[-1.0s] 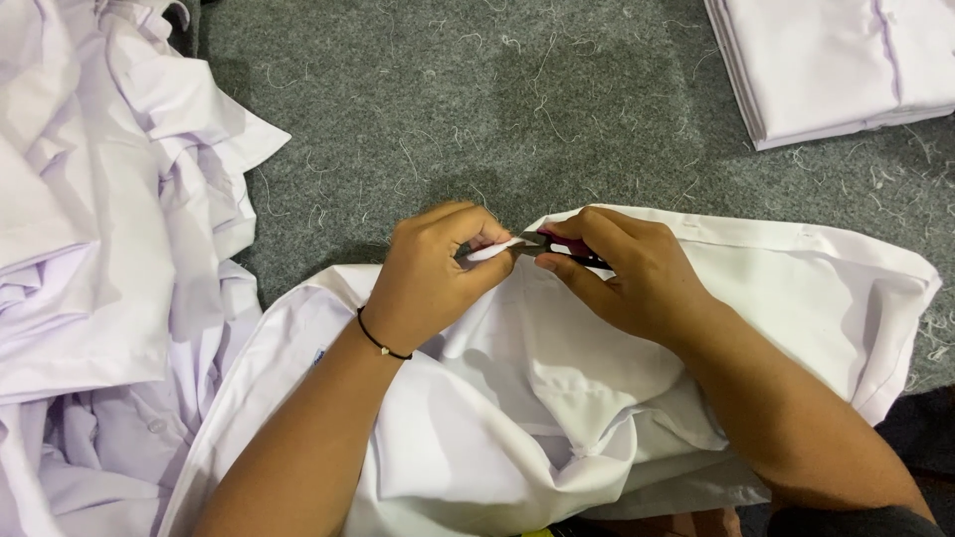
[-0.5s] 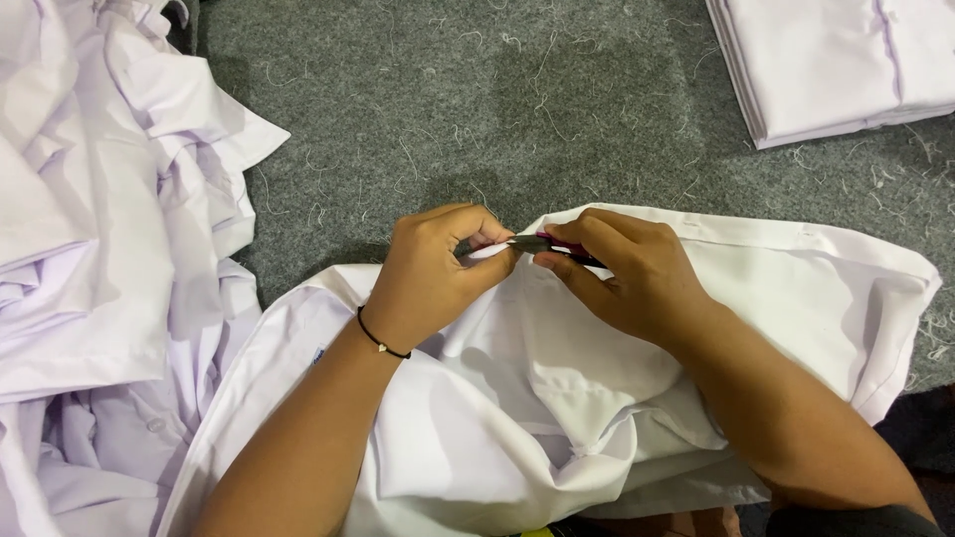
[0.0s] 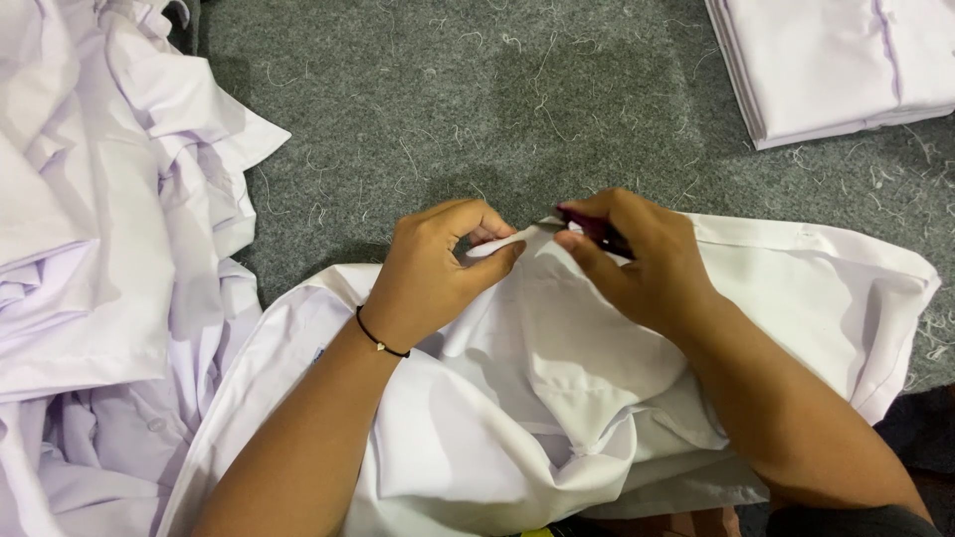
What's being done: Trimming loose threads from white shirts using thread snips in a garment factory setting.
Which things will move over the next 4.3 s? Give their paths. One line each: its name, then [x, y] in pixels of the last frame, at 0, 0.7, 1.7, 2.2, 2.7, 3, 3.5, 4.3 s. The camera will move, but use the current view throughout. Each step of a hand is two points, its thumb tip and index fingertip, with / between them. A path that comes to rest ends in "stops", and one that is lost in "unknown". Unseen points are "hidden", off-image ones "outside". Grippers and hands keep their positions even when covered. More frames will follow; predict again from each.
dark red thread snips: [585, 228] [614, 216] [613, 224] [616, 226] [620, 223] [617, 226] [618, 242] [626, 223]
left hand: [518, 246]/[511, 241] [426, 163]/[444, 193] [508, 226]/[505, 218] [494, 208]/[503, 201] [447, 170]/[444, 185] [484, 213]/[504, 196] [431, 189]/[452, 149] [445, 258]/[489, 298]
right hand: [560, 232]/[570, 210] [579, 227]/[577, 216] [589, 224]/[578, 215] [591, 229]/[581, 220] [595, 227]/[586, 218] [593, 229]/[584, 220] [592, 253]/[582, 241] [582, 269]/[630, 247]

